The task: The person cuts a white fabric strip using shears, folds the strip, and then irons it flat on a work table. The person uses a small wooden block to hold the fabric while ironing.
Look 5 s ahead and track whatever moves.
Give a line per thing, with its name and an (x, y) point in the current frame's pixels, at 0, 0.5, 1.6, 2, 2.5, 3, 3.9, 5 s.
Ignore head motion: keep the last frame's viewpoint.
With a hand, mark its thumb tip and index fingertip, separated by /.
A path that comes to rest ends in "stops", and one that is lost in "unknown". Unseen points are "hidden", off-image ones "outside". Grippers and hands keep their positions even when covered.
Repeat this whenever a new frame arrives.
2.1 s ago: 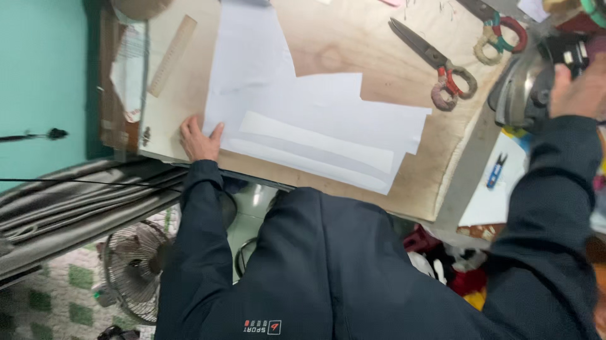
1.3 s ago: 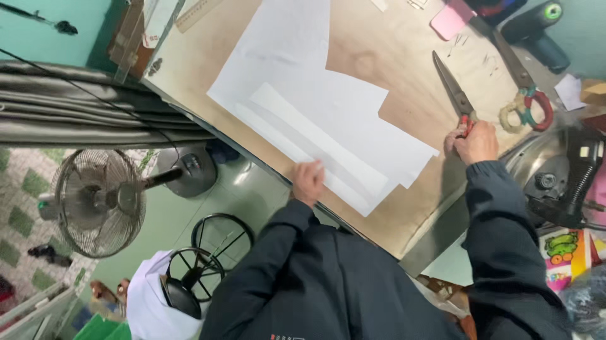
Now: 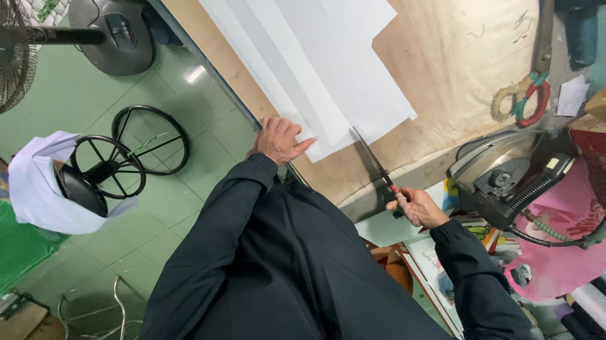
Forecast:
red-handled tailor's shears: (383, 176) (385, 176) (381, 168) (377, 164) (375, 158) (367, 150) (361, 141) (341, 117)
white fabric strip: (284, 71) (288, 73) (284, 72) (282, 70) (278, 66) (272, 60) (266, 52) (264, 52)
right hand: (392, 189)/(390, 198) (393, 190)/(392, 199) (387, 187)/(391, 195) (385, 180)/(388, 186) (383, 176)/(385, 185) (376, 166)/(377, 177) (369, 161)/(368, 167) (345, 144)/(346, 156)

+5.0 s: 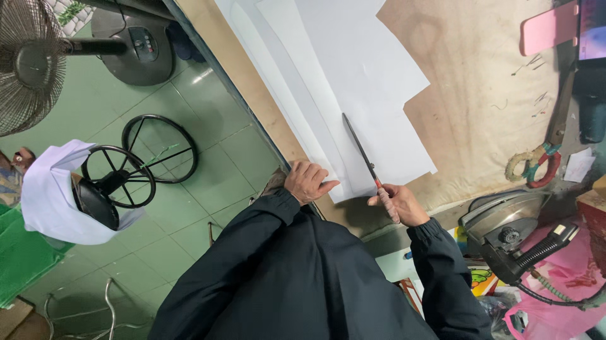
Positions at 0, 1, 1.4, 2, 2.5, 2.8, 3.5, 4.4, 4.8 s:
red-handled tailor's shears: (371, 168) (362, 149) (359, 145) (353, 133) (350, 123) (348, 121) (342, 108) (336, 99) (334, 93)
left hand: (338, 183)/(324, 176) (318, 121)/(319, 101) (318, 121)/(317, 100) (318, 120)/(313, 96) (303, 77)/(301, 56) (304, 74)/(299, 53) (303, 72)/(295, 47) (299, 67)/(290, 44) (287, 7)/outside
right hand: (371, 191)/(371, 203) (357, 181)/(363, 186) (356, 176)/(361, 182) (353, 160)/(355, 169) (349, 150)/(351, 163) (347, 149)/(350, 162) (341, 136)/(343, 154) (335, 125)/(338, 142) (336, 119)/(335, 135)

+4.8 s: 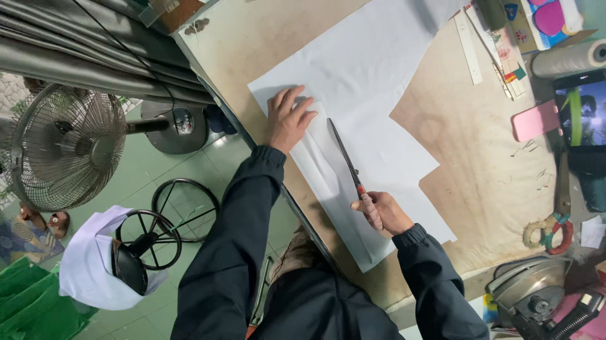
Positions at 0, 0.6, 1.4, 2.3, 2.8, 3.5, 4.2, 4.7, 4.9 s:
red-handled tailor's shears: (355, 174) (351, 166) (345, 160) (342, 156) (381, 200) (505, 222) (516, 225) stops
white fabric strip: (336, 185) (336, 182) (333, 181) (330, 182) (348, 192) (346, 207) (351, 203) (346, 205) (343, 191)
irregular white fabric piece: (371, 113) (371, 113) (371, 113) (371, 113) (371, 113) (371, 113) (374, 114) (382, 105) (370, 73)
left hand: (316, 113)/(311, 100) (313, 109)/(307, 95) (312, 108)/(305, 95) (309, 108)/(304, 95) (318, 109)/(313, 97) (311, 110)/(307, 100) (314, 103)/(313, 93) (406, 104)/(425, 104) (391, 10)/outside
right hand: (358, 196)/(357, 209) (347, 194)/(349, 209) (341, 193)/(344, 205) (334, 196)/(335, 206) (364, 218)/(366, 223) (475, 232)/(484, 232) (439, 234)/(441, 239) (432, 228)/(433, 229) (393, 259)/(397, 271)

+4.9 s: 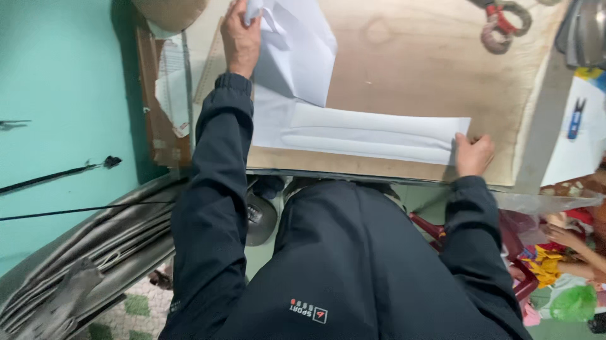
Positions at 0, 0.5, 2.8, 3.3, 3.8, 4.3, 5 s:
red-handled tailor's shears: (496, 13) (496, 13) (425, 114) (342, 200) (344, 189) (341, 190) (336, 184)
white fabric strip: (371, 134) (377, 135) (430, 119) (425, 127) stops
irregular white fabric piece: (289, 55) (274, 49) (294, 50) (297, 57) stops
left hand: (259, 14)/outside (253, 76)/(227, 57) (317, 145)/(320, 137) (315, 147)/(315, 138) stops
right hand: (459, 132)/(472, 135) (451, 138)/(468, 135) (425, 141)/(415, 151) (345, 221)/(342, 230) (343, 212)/(343, 224) (339, 210)/(338, 224) (331, 207)/(328, 220)

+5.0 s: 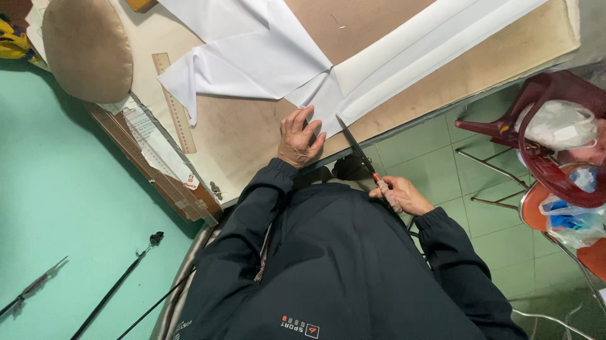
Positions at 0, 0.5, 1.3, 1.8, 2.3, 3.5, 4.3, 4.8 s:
red-handled tailor's shears: (367, 164) (361, 165) (341, 154) (345, 148) (341, 141) (347, 132) outside outside
white fabric strip: (436, 49) (437, 48) (422, 47) (430, 44) (442, 36) stops
irregular white fabric piece: (256, 53) (257, 49) (250, 47) (251, 45) (248, 49) (245, 41) (237, 55) (238, 52)
left hand: (325, 132)/(320, 123) (325, 132)/(319, 122) (323, 133)/(317, 122) (322, 132)/(316, 122) (312, 63)/(312, 55) (307, 64)/(306, 56) (283, 79)/(262, 77) (248, 80)/(251, 79)
right hand: (373, 183)/(376, 196) (362, 187)/(367, 199) (340, 179)/(341, 191) (343, 170)/(342, 182) (334, 167)/(339, 177) (344, 151)/(344, 163) outside outside

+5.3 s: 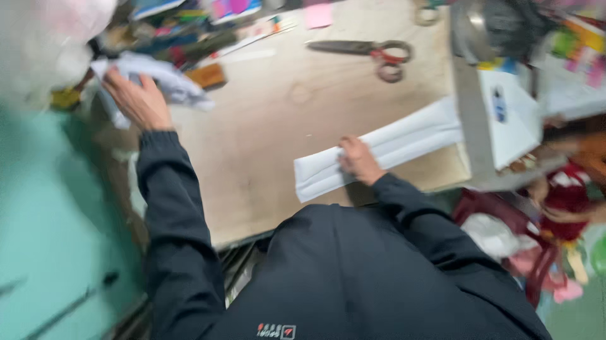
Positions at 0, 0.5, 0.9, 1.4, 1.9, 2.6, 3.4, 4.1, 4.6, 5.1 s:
metal steam iron: (497, 28) (497, 28) (497, 28) (497, 28) (497, 28) (497, 28) (497, 28) (497, 28) (481, 22) (379, 155)
white fabric strip: (379, 151) (377, 148) (409, 145) (325, 108) (328, 148) (328, 157) (317, 157) stops
irregular white fabric piece: (151, 80) (163, 112) stops
left hand: (144, 74)/(124, 68) (319, 174)/(308, 154) (339, 167)/(337, 168) (315, 191)/(342, 174) (280, 147)/(280, 147) (259, 173)/(248, 175) (253, 176)/(234, 175) (290, 171)/(274, 164) (289, 174)/(274, 170) (306, 179)/(303, 173)
right hand: (341, 157)/(341, 145) (447, 128)/(457, 124) (354, 169)/(349, 148) (331, 75)/(336, 79) (382, 140)/(388, 141) (393, 138)/(397, 140) (395, 139)/(405, 133) unknown

